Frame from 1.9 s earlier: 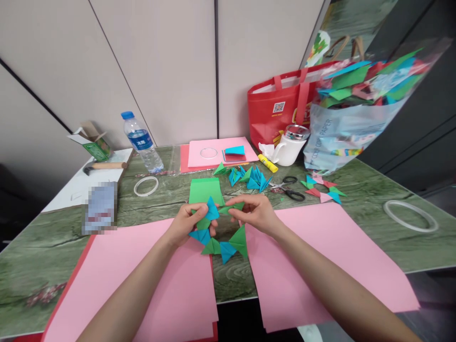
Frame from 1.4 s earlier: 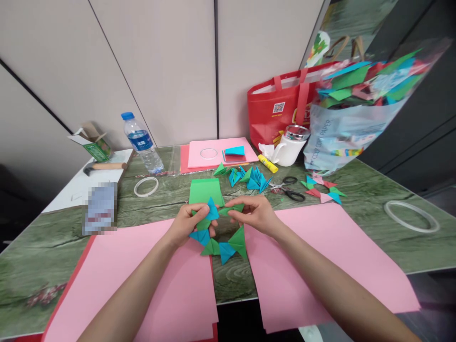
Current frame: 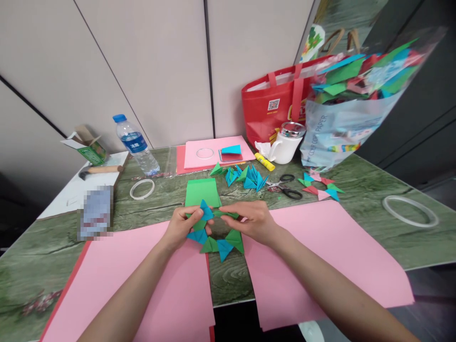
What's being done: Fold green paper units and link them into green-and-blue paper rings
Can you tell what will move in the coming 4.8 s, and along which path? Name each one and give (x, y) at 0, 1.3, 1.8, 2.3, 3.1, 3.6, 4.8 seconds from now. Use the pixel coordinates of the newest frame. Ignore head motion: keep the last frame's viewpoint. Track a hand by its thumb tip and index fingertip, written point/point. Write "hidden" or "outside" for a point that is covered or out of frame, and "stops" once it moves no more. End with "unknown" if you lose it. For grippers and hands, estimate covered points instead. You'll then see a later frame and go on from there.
green-and-blue paper ring: (215, 232) (217, 234) (217, 236) (217, 240) (209, 212) (214, 219) (216, 240)
folded green paper unit: (227, 215) (229, 216) (225, 210) (223, 214) (203, 194) (206, 202) (208, 213)
left hand: (205, 212)/(212, 219) (208, 215)/(215, 223) (212, 215)/(215, 224) (214, 219)/(216, 229) (199, 204)/(200, 203) (201, 206)/(199, 208) (208, 215)/(207, 221)
right hand: (225, 217)/(218, 213) (224, 219)/(219, 212) (225, 214)/(225, 204) (221, 219)/(223, 209) (225, 209)/(223, 196) (227, 203)/(225, 200) (236, 196)/(239, 194)

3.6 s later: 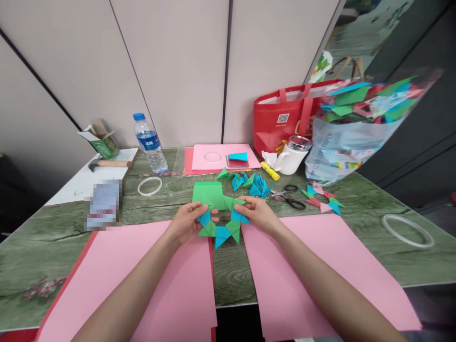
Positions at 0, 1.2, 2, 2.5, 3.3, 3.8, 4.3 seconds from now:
green-and-blue paper ring: (222, 219) (224, 239) stops
folded green paper unit: (214, 202) (217, 213) stops
folded blue paper unit: hidden (241, 196) (231, 207) (235, 206) stops
left hand: (211, 206)/(208, 208) (218, 214)/(215, 221) (219, 216)/(220, 219) stops
right hand: (235, 205)/(232, 203) (245, 199)/(247, 198) (237, 205)/(234, 202) (237, 208)/(236, 199) stops

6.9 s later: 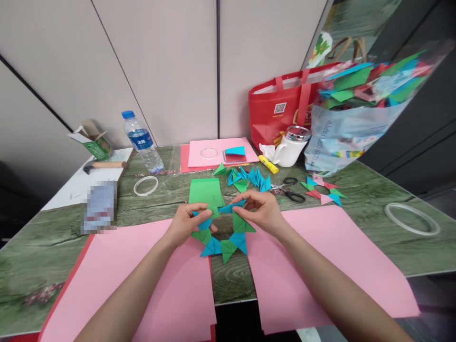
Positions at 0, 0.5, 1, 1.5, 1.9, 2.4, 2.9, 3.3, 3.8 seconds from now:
left hand: (212, 212)/(214, 212) (212, 211)/(213, 210) (212, 211)/(212, 209) (212, 211)/(213, 210) (213, 212)/(215, 213) (218, 216)/(220, 217) (218, 218)/(221, 222) stops

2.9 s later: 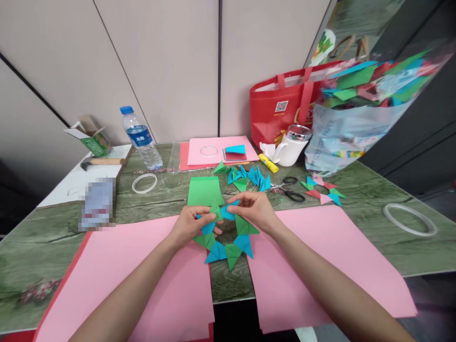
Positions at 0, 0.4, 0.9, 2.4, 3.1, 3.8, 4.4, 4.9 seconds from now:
green-and-blue paper ring: (226, 235) (225, 234) (225, 232) (225, 213) (231, 202) (232, 198) (226, 202) (220, 223)
folded green paper unit: (217, 212) (216, 211) (215, 210) (218, 192) (226, 183) (229, 179) (226, 182) (207, 203)
folded blue paper unit: (228, 212) (228, 212) (227, 211) (232, 193) (239, 186) (242, 183) (237, 190) (221, 201)
left hand: (217, 217)/(220, 221) (219, 217)/(219, 222) (218, 216)/(218, 221) (201, 201)/(210, 201) (205, 206)/(212, 210) (218, 221)/(223, 218) (231, 235)/(235, 218) (209, 207)/(208, 193)
right hand: (227, 210)/(229, 203) (225, 209)/(229, 205) (230, 201)/(229, 201) (233, 200)/(238, 195) (241, 192)/(244, 188) (243, 189)/(246, 187) (234, 196)/(235, 195) (225, 207)/(228, 203)

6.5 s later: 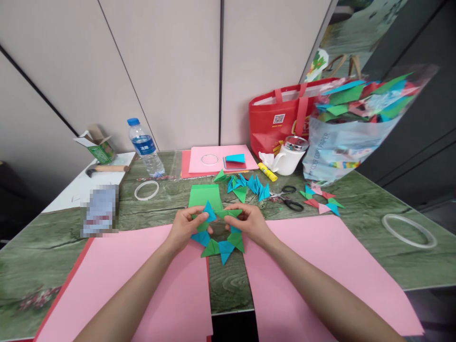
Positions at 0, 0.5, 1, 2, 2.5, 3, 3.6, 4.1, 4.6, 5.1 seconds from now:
left hand: (211, 214)/(214, 212) (210, 214)/(213, 210) (211, 214)/(213, 214) (211, 214)/(214, 212) (210, 214)/(208, 209) (211, 214)/(207, 208) (212, 215)/(214, 222) (215, 218)/(214, 223) (216, 219)/(210, 228) (212, 215)/(211, 210)
right hand: (224, 218)/(223, 211) (225, 218)/(221, 211) (225, 218)/(221, 212) (226, 219)/(222, 213) (227, 221)/(220, 216) (228, 222)/(221, 217) (225, 221)/(222, 214) (221, 219)/(221, 212) (223, 215)/(237, 221) (223, 211)/(230, 217)

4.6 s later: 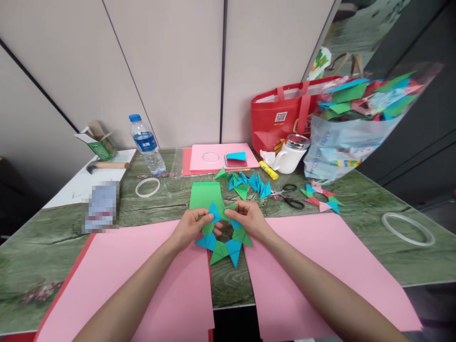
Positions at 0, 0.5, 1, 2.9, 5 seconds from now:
green-and-blue paper ring: (224, 232) (222, 228) (223, 232) (223, 205) (219, 202)
left hand: (217, 215)/(212, 224) (214, 212)/(212, 207) (220, 220)/(217, 224) unknown
right hand: (225, 211)/(238, 218) (224, 208)/(232, 214) (221, 214)/(234, 220) (234, 198)/(231, 197) (204, 263)/(201, 252)

